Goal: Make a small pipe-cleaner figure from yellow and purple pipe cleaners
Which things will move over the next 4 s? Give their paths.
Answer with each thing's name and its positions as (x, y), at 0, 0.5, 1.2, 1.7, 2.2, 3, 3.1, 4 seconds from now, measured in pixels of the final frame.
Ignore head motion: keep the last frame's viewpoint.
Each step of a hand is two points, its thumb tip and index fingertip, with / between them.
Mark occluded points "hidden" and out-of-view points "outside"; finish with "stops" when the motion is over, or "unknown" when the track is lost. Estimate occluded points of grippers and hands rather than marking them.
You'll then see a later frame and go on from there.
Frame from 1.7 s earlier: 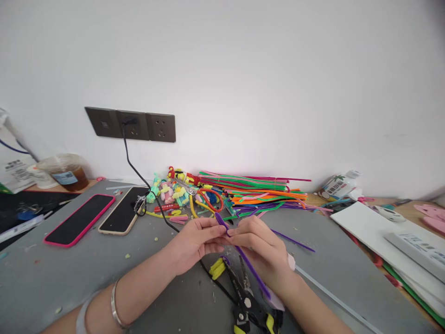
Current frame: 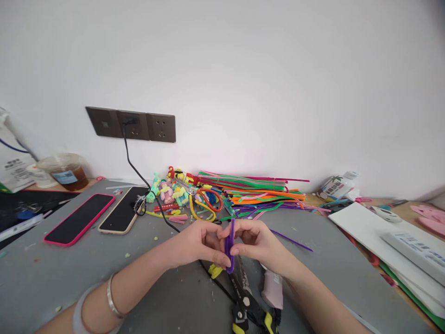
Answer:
folded purple pipe cleaner: (230, 249) (228, 228) (227, 228) (229, 229) (232, 227) (220, 223) (220, 221) (229, 229)
left hand: (234, 267)/(226, 254) (227, 236)/(227, 235) (225, 234)/(227, 240) (225, 234)/(230, 240) (230, 228)/(231, 229) (225, 224)/(228, 221) (224, 223)/(223, 220) (231, 238)/(227, 240)
right hand: (228, 251)/(226, 242) (230, 221)/(232, 226) (230, 225)/(232, 230) (230, 228)/(227, 230) (240, 228)/(242, 233) (233, 236)/(223, 235) (232, 235)/(222, 234) (223, 240)/(227, 229)

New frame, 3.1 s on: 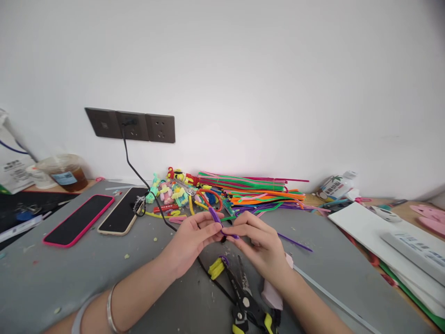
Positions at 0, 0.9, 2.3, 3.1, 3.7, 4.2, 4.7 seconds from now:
folded purple pipe cleaner: (219, 222) (228, 230) (220, 228) (221, 223) stops
long purple pipe cleaner: hidden hidden hidden hidden hidden (280, 189) (391, 187)
left hand: (223, 223)/(223, 221) (230, 238)/(226, 240) (219, 230)/(213, 237) (214, 224)/(213, 230) (214, 225)/(217, 224) stops
right hand: (231, 235)/(221, 234) (223, 240)/(227, 230) (226, 228)/(225, 231) (249, 207)/(244, 215) (256, 212)/(252, 213) (275, 193)/(267, 192) (434, 191)/(381, 172)

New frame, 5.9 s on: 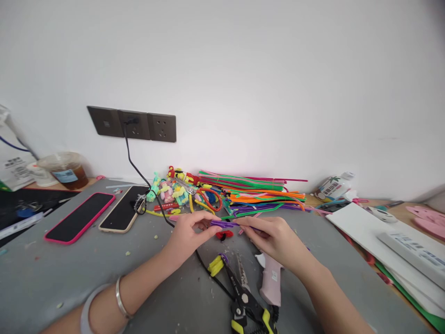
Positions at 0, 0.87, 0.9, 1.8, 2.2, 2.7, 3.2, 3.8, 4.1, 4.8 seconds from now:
folded purple pipe cleaner: (221, 224) (227, 233) (227, 233) (237, 259) (233, 244) (211, 249) (211, 249) (211, 249) (211, 249) hidden
long purple pipe cleaner: (257, 229) (260, 239) (260, 239) (264, 255) (269, 244) (263, 241) (256, 224) (298, 235) (297, 236) (253, 212)
left hand: (220, 227)/(221, 222) (223, 228)/(222, 231) (224, 229)/(222, 232) (233, 248)/(230, 253) (227, 235)/(226, 237) (228, 232)/(227, 234) (220, 216)/(212, 224) (227, 225)/(220, 229) (226, 221)/(218, 229) (233, 240)/(225, 240)
right hand: (245, 226)/(234, 225) (243, 234)/(243, 240) (244, 234)/(244, 241) (249, 263)/(251, 270) (251, 240)/(252, 251) (241, 233)/(238, 241) (247, 259)/(246, 266) (239, 232)/(235, 245) (240, 230)/(236, 243) (240, 229)/(238, 232)

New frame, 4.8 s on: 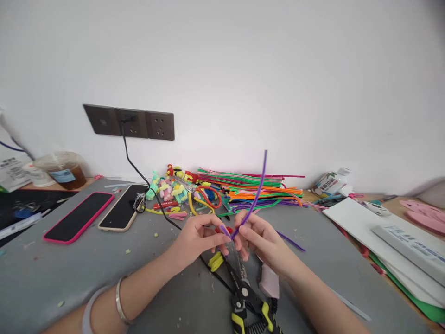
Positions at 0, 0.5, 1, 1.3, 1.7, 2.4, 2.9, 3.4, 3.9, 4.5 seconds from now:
long purple pipe cleaner: (252, 208) (252, 212) (255, 214) (253, 213) (252, 214) (284, 236) (275, 212) (266, 215) (272, 206) (260, 205)
left hand: (232, 236)/(224, 236) (232, 235)/(226, 236) (232, 235)/(227, 237) (233, 239)/(225, 241) (232, 234)/(226, 241) (233, 231)/(226, 235) (235, 233)/(224, 243) (241, 265)/(232, 272) (240, 248)/(234, 254) (232, 241)/(233, 256)
right hand: (239, 224)/(237, 228) (234, 230)/(232, 237) (233, 234)/(235, 238) (232, 238)/(233, 240) (233, 235)/(234, 242) (234, 234)/(238, 238) (241, 230)/(241, 231) (241, 243)/(243, 241) (240, 228)/(241, 229) (239, 226)/(240, 220)

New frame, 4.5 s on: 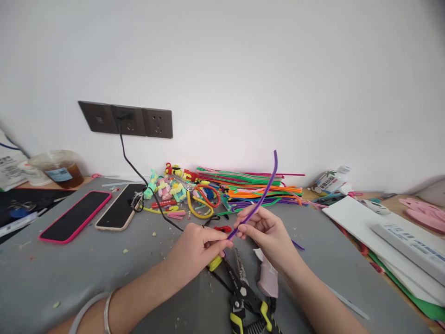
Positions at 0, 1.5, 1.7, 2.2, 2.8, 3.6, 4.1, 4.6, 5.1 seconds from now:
long purple pipe cleaner: (259, 204) (264, 266) (286, 265) (293, 260) (251, 232) (244, 247) (242, 228) (241, 229) (241, 233)
left hand: (230, 241)/(231, 256) (232, 226)/(225, 239) (232, 228)/(228, 234) (228, 223)/(226, 232) (242, 272)/(236, 274) (250, 310)/(245, 311) (237, 251)/(242, 268) (235, 247)/(240, 270) (242, 249)/(234, 284)
right hand: (238, 225)/(239, 219) (232, 238)/(230, 243) (232, 237)/(231, 240) (233, 238)/(232, 240) (238, 262)/(241, 258) (239, 269)/(241, 265) (232, 237)/(235, 238) (233, 236)/(234, 236) (232, 241)/(235, 242)

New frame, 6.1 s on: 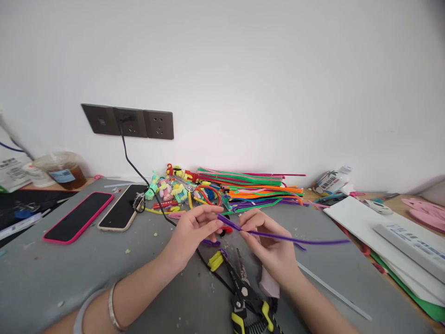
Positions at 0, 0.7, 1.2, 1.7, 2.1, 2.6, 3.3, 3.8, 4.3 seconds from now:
long purple pipe cleaner: (268, 236) (254, 224) (261, 238) (245, 211) (252, 216) (236, 245) (240, 224) (245, 224) (239, 208)
left hand: (226, 219)/(224, 211) (226, 226)/(224, 224) (224, 218)/(217, 214) (219, 221)/(213, 228) (219, 219)/(215, 229) (214, 213)/(210, 222) (214, 230)/(214, 230) (208, 222)/(209, 227) (220, 232)/(217, 236)
right hand: (241, 230)/(244, 235) (236, 226)/(239, 229) (220, 218)/(222, 219) (218, 215)/(221, 222) (221, 215)/(225, 223) (215, 230)/(215, 233) (218, 228)/(225, 230) (227, 225)/(225, 223) (220, 220)/(222, 225)

